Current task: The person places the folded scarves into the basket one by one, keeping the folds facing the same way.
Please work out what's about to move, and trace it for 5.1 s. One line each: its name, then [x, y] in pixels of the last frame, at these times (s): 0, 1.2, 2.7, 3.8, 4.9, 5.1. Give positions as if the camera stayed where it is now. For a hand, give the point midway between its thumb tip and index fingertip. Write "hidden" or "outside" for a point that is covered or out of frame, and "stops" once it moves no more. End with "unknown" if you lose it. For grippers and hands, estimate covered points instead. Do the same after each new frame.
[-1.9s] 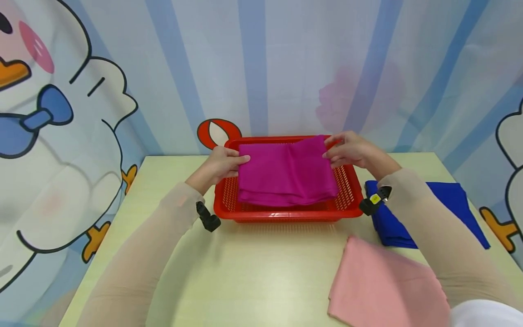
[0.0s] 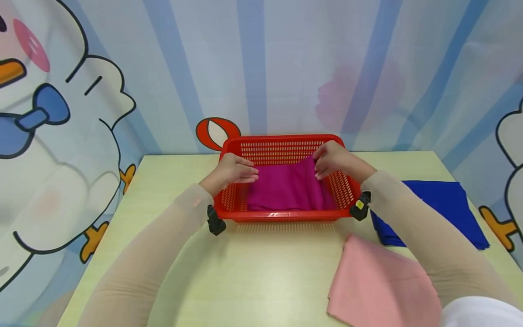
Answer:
left hand: [255, 166] [256, 162] [264, 172] [241, 156] [221, 159] [221, 161]
right hand: [309, 162] [317, 161] [333, 167] [333, 194] [330, 268] [330, 287]

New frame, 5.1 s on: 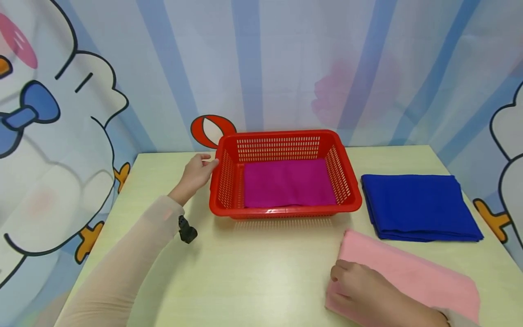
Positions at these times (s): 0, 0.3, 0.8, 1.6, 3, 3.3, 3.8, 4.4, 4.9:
light pink folded scarf: [403, 284] [403, 284] [404, 288] [403, 285] [389, 284] [382, 281] [369, 277] [356, 273] [344, 270]
right hand: [328, 282] [326, 290] [330, 289] [330, 279] [315, 282] [311, 277] [302, 272] [293, 272] [283, 274]

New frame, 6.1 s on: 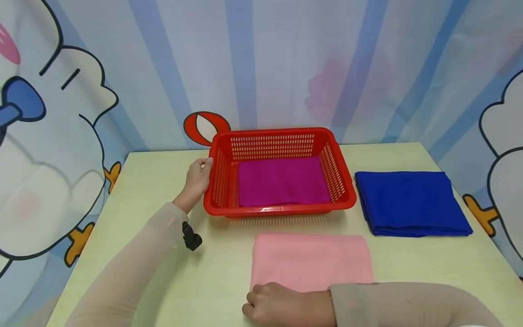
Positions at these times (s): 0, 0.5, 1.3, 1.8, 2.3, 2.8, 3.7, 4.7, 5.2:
left hand: [215, 160] [215, 160] [215, 160] [213, 161] [205, 168] [195, 178] [204, 203] [236, 237] [244, 248]
right hand: [256, 297] [248, 316] [247, 310] [251, 310] [265, 292] [283, 272] [325, 240] [345, 251] [345, 257]

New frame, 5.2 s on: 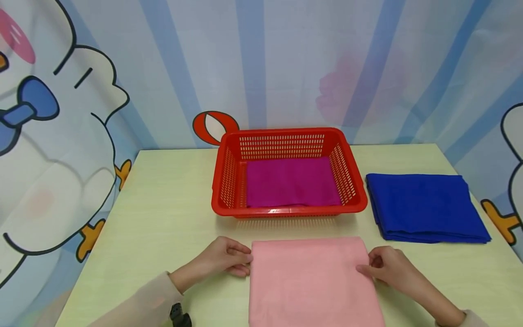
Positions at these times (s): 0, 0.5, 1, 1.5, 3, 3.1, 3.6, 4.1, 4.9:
light pink folded scarf: [313, 282] [313, 284] [312, 283] [313, 284] [314, 281] [315, 280] [315, 278] [319, 271] [317, 251]
left hand: [252, 249] [255, 253] [258, 257] [260, 258] [258, 253] [257, 253] [256, 249] [254, 242] [250, 221]
right hand: [354, 261] [354, 261] [353, 261] [352, 264] [356, 257] [356, 257] [359, 254] [365, 245] [365, 222]

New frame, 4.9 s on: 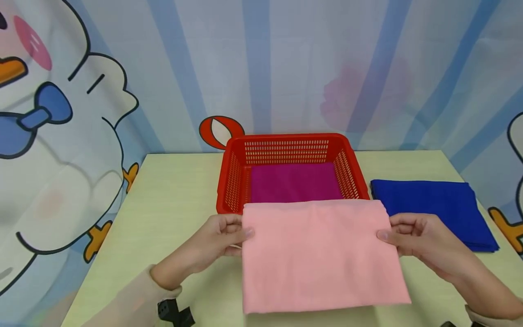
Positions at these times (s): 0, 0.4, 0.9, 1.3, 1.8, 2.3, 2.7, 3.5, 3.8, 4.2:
light pink folded scarf: [321, 255] [316, 241] [314, 228] [312, 217] [311, 207] [310, 194] [307, 185] [303, 174] stops
left hand: [254, 225] [251, 213] [251, 200] [250, 191] [250, 183] [250, 171] [250, 165] [252, 154] stops
right hand: [369, 227] [362, 214] [360, 203] [358, 193] [355, 185] [353, 173] [348, 165] [342, 157] stops

